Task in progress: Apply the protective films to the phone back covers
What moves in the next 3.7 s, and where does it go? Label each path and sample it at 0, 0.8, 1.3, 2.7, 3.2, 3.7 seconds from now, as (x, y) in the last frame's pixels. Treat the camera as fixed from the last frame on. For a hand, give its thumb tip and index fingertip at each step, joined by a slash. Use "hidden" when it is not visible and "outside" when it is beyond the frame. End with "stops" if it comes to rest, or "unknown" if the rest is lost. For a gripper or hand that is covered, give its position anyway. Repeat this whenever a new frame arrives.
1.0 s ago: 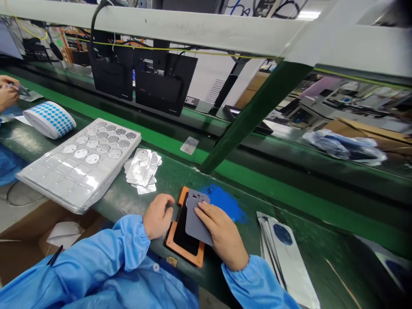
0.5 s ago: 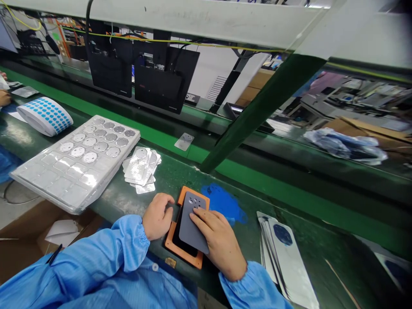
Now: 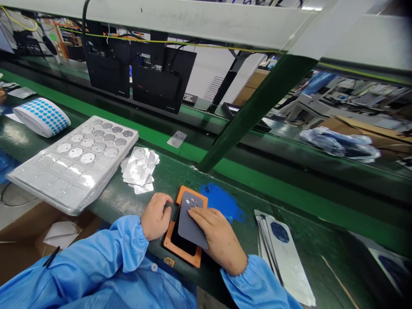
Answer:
gray phone back cover: (193, 220) (189, 224) (189, 232) hidden hidden hidden
left hand: (166, 208)/(172, 203) (186, 211)/(193, 205) (188, 217)/(184, 215) (132, 159)/(132, 148) (79, 159)/(77, 156) (91, 154)/(88, 151)
right hand: (199, 225)/(189, 212) (198, 234)/(188, 213) (177, 180)/(177, 174) (181, 204)/(184, 193) (183, 201)/(186, 197) (187, 199)/(188, 195)

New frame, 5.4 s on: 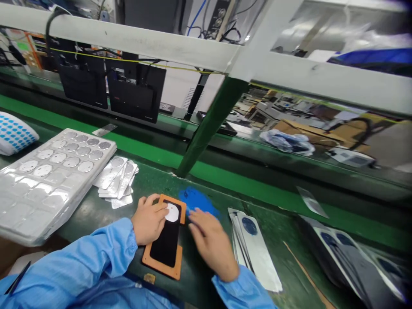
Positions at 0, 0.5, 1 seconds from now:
left hand: (165, 216)/(173, 212) (163, 216)/(169, 215) (172, 230)/(172, 224)
right hand: (198, 225)/(195, 216) (248, 231)/(261, 231) unknown

